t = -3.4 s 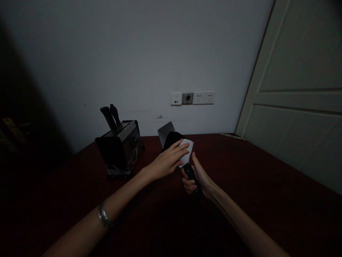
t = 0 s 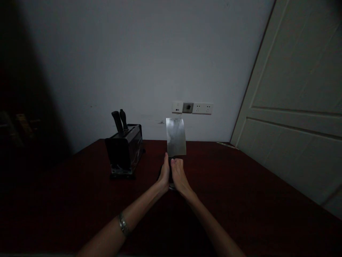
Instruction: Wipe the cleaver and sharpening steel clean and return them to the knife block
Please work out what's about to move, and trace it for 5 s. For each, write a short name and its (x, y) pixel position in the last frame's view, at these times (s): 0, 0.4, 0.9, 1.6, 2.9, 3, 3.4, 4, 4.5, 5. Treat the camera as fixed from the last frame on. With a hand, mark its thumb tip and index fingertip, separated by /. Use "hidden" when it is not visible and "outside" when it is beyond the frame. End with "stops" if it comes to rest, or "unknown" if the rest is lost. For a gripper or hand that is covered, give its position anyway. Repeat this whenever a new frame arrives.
steel cleaver with black handle: (175, 144) (169, 140) (173, 143) (168, 143) (173, 140) stops
black and white cloth: (171, 186) (171, 186) (172, 182) (186, 175) (179, 162) (179, 161) (174, 163) stops
right hand: (172, 161)/(170, 164) (181, 164)/(179, 165) (175, 176)/(175, 170) (191, 167)/(189, 165) (175, 154)/(173, 152) (175, 153)/(173, 151) (170, 154)/(169, 154) stops

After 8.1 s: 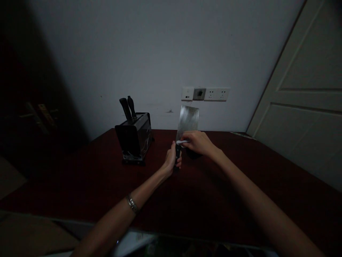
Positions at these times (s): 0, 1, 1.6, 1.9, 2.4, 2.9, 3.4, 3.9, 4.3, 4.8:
steel cleaver with black handle: (186, 127) (189, 128) (187, 128) (182, 133) (182, 127) (184, 129) (186, 132) (185, 130) (187, 110) (175, 97)
black and white cloth: (191, 151) (188, 151) (189, 150) (205, 144) (200, 166) (205, 167) stops
left hand: (174, 141)/(180, 156) (175, 143)/(180, 157) (174, 142)/(180, 156) (171, 140)/(177, 154) (172, 138)/(179, 148) (177, 138)/(182, 144) (181, 138)/(182, 145) (180, 135)/(182, 142) (183, 136)/(188, 141) (165, 177)/(172, 173)
right hand: (183, 143)/(182, 142) (181, 144)/(180, 144) (181, 142)/(181, 142) (196, 136)/(196, 136) (193, 160)/(195, 160) (194, 154)/(186, 145) (180, 160)/(172, 155) (181, 153)/(174, 151) (187, 115)/(185, 108) (175, 58)/(181, 60)

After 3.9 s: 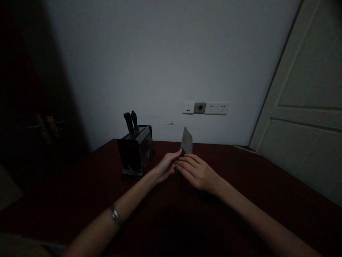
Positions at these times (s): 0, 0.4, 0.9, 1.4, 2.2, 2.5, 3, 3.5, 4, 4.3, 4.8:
steel cleaver with black handle: (186, 146) (188, 127) (176, 114) (149, 105) (135, 105) (134, 106) (136, 107) (135, 106) (134, 110) (133, 114) (135, 120)
left hand: (182, 151)/(183, 158) (185, 153)/(190, 158) (166, 197)/(173, 191) (152, 214)/(164, 196) (157, 212)/(164, 196) stops
right hand: (182, 171)/(175, 168) (188, 132)/(187, 125) (177, 81)/(182, 82) (143, 67)/(150, 65) (126, 71)/(133, 66) (127, 72)/(133, 67) (129, 73)/(136, 68) (127, 73)/(133, 68) (126, 78)/(132, 74) (125, 86)/(132, 86) (128, 111)/(136, 113)

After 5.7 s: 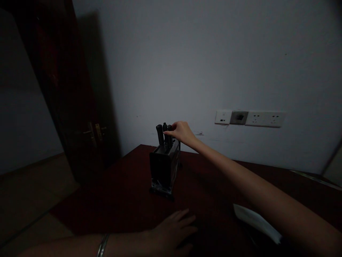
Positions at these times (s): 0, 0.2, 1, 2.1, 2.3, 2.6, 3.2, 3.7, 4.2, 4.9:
sharpening steel with black handle: (165, 129) (165, 129) (165, 129) (165, 129) (165, 129) (165, 129) (165, 131) (165, 128) (165, 120) (164, 97)
left hand: (192, 253)/(201, 231) (191, 254)/(200, 231) (190, 255)/(201, 233) (155, 116)/(162, 113) (161, 120)/(168, 116) (162, 126)/(171, 124) (162, 133)/(166, 134) (162, 124)/(167, 125) (162, 105)/(167, 106) (162, 72)/(164, 73)
right hand: (164, 132)/(171, 134) (164, 132)/(171, 133) (164, 130)/(175, 133) (201, 213)/(199, 198) stops

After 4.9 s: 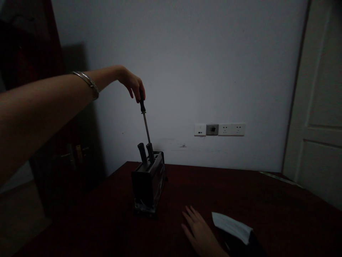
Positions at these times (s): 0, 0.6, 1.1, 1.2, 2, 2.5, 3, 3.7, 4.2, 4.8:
black and white cloth: (235, 233) (235, 233) (235, 233) (235, 233) (235, 233) (235, 233) (252, 240) (215, 224) (208, 206) (200, 175)
sharpening steel with black handle: (145, 119) (163, 106) (194, 115) (202, 123) (220, 182) (226, 189) (226, 201) (226, 206) stops
left hand: (140, 100)/(143, 100) (158, 83)/(160, 84) (187, 101)/(189, 98) (193, 113)/(195, 108) (211, 204)/(215, 191) (203, 230)/(214, 230) (231, 253)/(231, 254) (214, 205)/(214, 208) (206, 197)/(203, 196) (197, 172)/(198, 174)
right hand: (182, 226)/(182, 213) (187, 212)/(190, 199) (209, 159)/(201, 159) (213, 155)/(202, 157) (216, 177)/(213, 180) (226, 187)/(221, 199) (228, 209)/(223, 219) (231, 213)/(224, 225) (230, 212)/(223, 224) (226, 213)/(222, 226)

